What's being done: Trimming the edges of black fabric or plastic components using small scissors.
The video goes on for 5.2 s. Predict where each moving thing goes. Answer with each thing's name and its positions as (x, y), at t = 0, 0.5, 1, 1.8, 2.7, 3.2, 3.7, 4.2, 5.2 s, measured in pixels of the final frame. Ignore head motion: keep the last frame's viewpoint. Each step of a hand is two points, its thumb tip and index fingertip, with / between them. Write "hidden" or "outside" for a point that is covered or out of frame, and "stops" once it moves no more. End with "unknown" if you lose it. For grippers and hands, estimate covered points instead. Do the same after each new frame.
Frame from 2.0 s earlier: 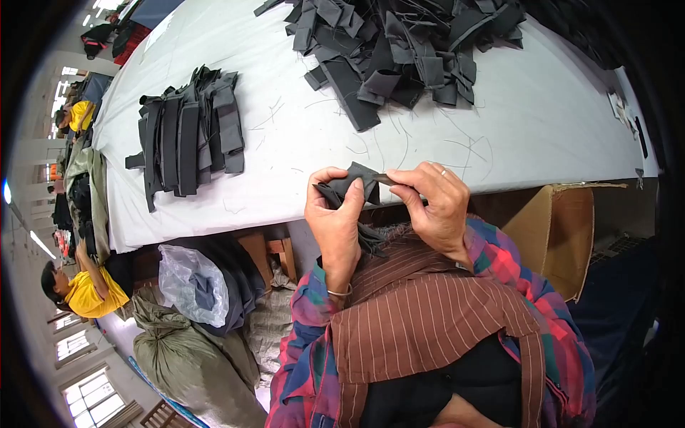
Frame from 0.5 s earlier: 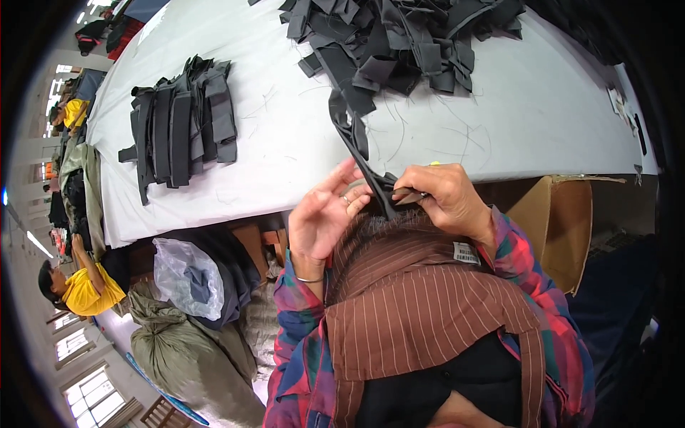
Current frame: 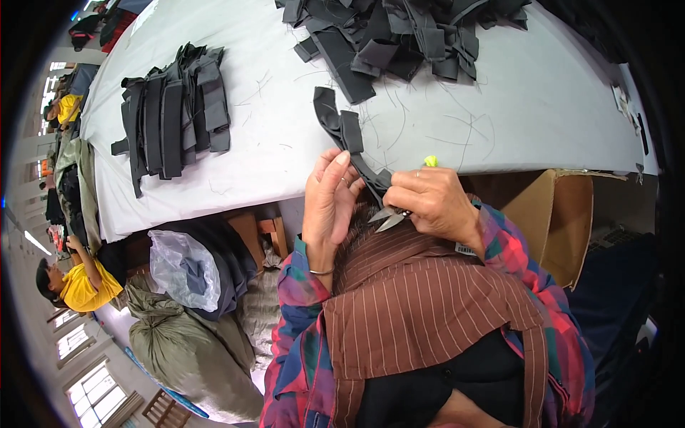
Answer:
dark gray sewn fabric strap: (356, 158) (344, 172) (323, 167) (322, 164) (332, 165) (334, 165) (336, 166) (337, 167) (319, 163)
thread snips with neon yellow cord: (396, 215) (411, 190) (414, 160) (406, 166) (404, 164) (404, 156) (406, 155) (402, 157) (368, 160)
left hand: (342, 155)/(345, 149) (336, 169)/(341, 164) (337, 177)/(310, 149) (333, 177)/(323, 149) (366, 190)/(344, 140) (368, 187)/(346, 141) (369, 188)/(351, 142) (373, 188)/(354, 148) (340, 184)/(317, 157)
right hand: (404, 200)/(398, 200) (409, 193)/(399, 187) (413, 171)/(403, 149) (404, 171)/(401, 159) (410, 167)/(406, 156) (410, 161)/(411, 154) (411, 158)/(412, 152) (409, 160)/(407, 153) (384, 163)/(376, 155)

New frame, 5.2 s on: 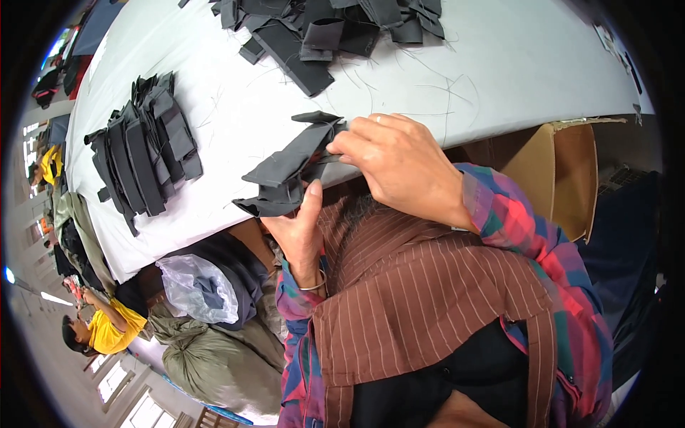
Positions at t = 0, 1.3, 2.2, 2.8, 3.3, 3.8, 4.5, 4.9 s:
dark gray sewn fabric strap: (289, 169) (280, 169) (279, 174) (315, 165) (334, 172) (344, 191) (362, 228) (361, 245)
thread snips with neon yellow cord: (338, 156) (326, 158) (323, 163) (472, 235) (502, 394) (496, 390) (377, 164) (387, 158)
left hand: (316, 186)/(286, 162) (310, 181)/(277, 164) (313, 183)/(286, 166) (287, 166)/(294, 156) (318, 166)/(306, 146) (334, 187)/(298, 140) (356, 236)/(354, 165) (357, 246)/(355, 174)
right hand: (356, 155)/(345, 149) (339, 163)/(333, 153) (348, 165)/(336, 158) (492, 251)/(449, 331) outside outside (384, 169)/(364, 155) (396, 175)/(361, 175)

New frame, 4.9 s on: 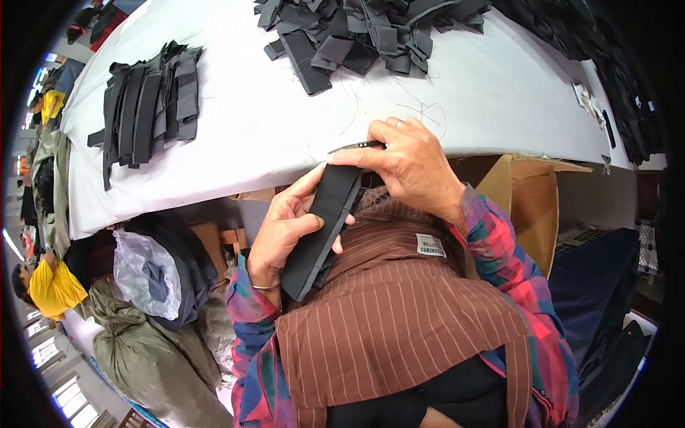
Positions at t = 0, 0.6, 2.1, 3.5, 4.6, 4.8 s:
dark gray sewn fabric strap: (324, 227) (331, 235) (335, 172) (326, 162) stops
thread snips with neon yellow cord: (364, 146) (377, 178) (392, 148) (365, 146) (344, 185) (341, 183)
left hand: (321, 224)/(333, 161) (324, 242)/(346, 184) (332, 159)/(333, 127) (328, 161)/(320, 130) (324, 160)/(324, 135) (324, 160)/(324, 135)
right hand: (369, 163)/(340, 155) (375, 180)/(355, 160) (387, 152)/(380, 141) (364, 148)/(360, 146) (349, 190)/(344, 173) (345, 189)/(340, 172)

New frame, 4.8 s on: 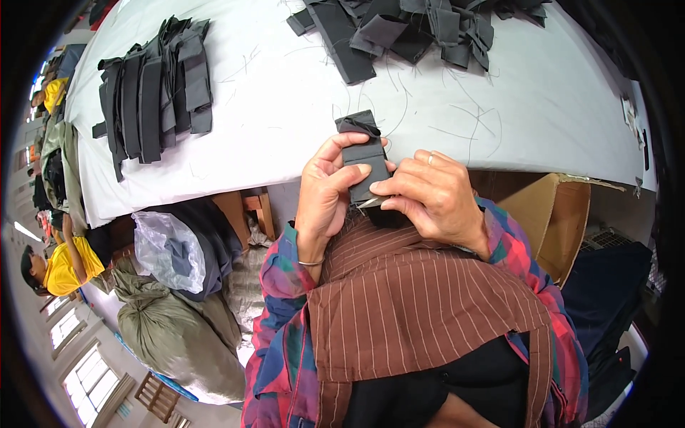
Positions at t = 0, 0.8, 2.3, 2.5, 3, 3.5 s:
dark gray sewn fabric strap: (365, 168) (375, 176) (383, 181) (384, 181) (383, 178) (383, 173)
thread snips with neon yellow cord: (383, 200) (392, 172) (399, 176) (398, 176) (415, 154) (415, 120)
left hand: (364, 168)/(365, 136) (385, 191)/(380, 144) (395, 203)/(388, 147) (397, 205)/(390, 148) (394, 202)/(390, 155) (378, 180)/(366, 149)
right hand: (386, 206)/(383, 189) (395, 177)/(394, 165) (399, 180)/(402, 169) (399, 180)/(402, 170) (409, 163)/(405, 150) (400, 128)/(404, 122)

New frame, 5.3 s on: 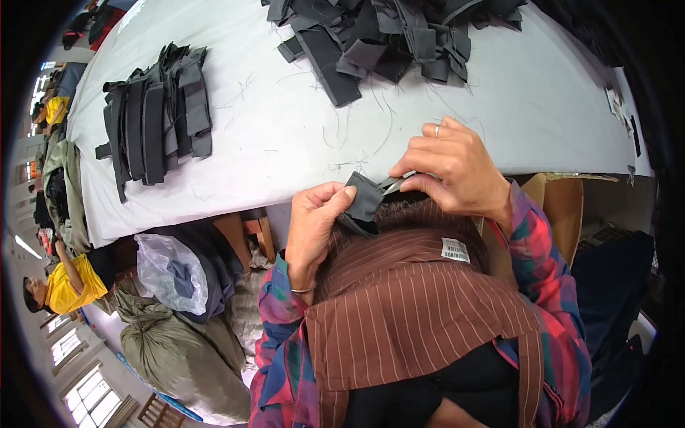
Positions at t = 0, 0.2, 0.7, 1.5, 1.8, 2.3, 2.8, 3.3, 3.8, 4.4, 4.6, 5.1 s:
dark gray sewn fabric strap: (362, 203) (362, 206) (367, 207) (370, 212) (374, 213) (362, 195) (362, 192) (346, 181) (350, 178) stops
thread snips with neon yellow cord: (402, 183) (401, 189) (398, 172) (394, 188) (408, 177) (443, 146) (411, 171) (395, 189) (385, 203) (399, 194) stops
left hand: (351, 190)/(357, 201) (353, 193)/(359, 201) (357, 193)/(363, 202) (372, 209)/(370, 204) (373, 221)/(356, 175) (355, 208)/(352, 175) (359, 206)/(359, 179) (355, 210)/(342, 199) (363, 204)/(346, 199) (356, 204)/(341, 198) stops
right hand: (405, 189)/(406, 174) (409, 195)/(409, 181) (399, 178)/(396, 167) (379, 205)/(376, 190) (387, 189)/(391, 191) (422, 152)/(419, 160) (390, 179)/(385, 166) (388, 200)/(385, 181) (382, 211)/(383, 198) (399, 203)/(395, 189) stops

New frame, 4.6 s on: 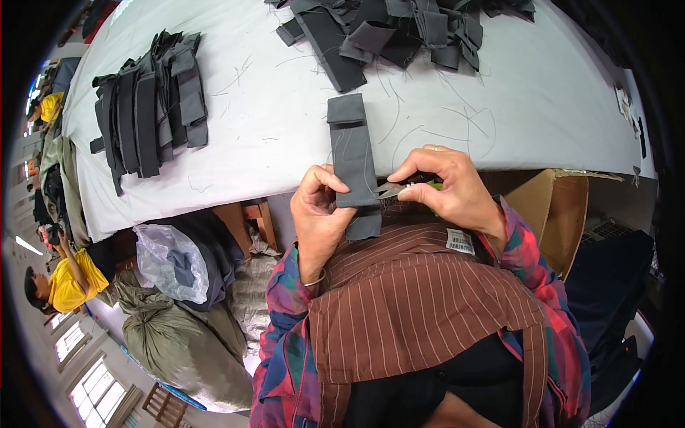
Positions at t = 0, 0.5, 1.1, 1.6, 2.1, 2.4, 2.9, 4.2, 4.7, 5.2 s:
dark gray sewn fabric strap: (354, 166) (353, 165) (339, 152) (344, 150) (351, 157) (354, 158) (359, 161) stops
thread snips with neon yellow cord: (406, 186) (410, 184) (390, 222) (386, 214) (392, 159) (393, 159) (382, 165) (383, 174) (380, 178) (408, 135)
left hand: (360, 195)/(342, 187) (358, 196)/(340, 188) (337, 178)/(321, 162) (344, 183)/(346, 154) (350, 188)/(353, 161) (358, 191)/(357, 163) (361, 195)/(358, 171) stops
right hand: (405, 195)/(401, 180) (405, 196)/(400, 183) (386, 213)/(372, 211) (383, 212)/(373, 203) (392, 164)/(387, 152) (388, 166)/(390, 154) (385, 169)/(381, 156) (388, 177)/(370, 160) (388, 178)/(360, 162) (414, 142)/(395, 126)

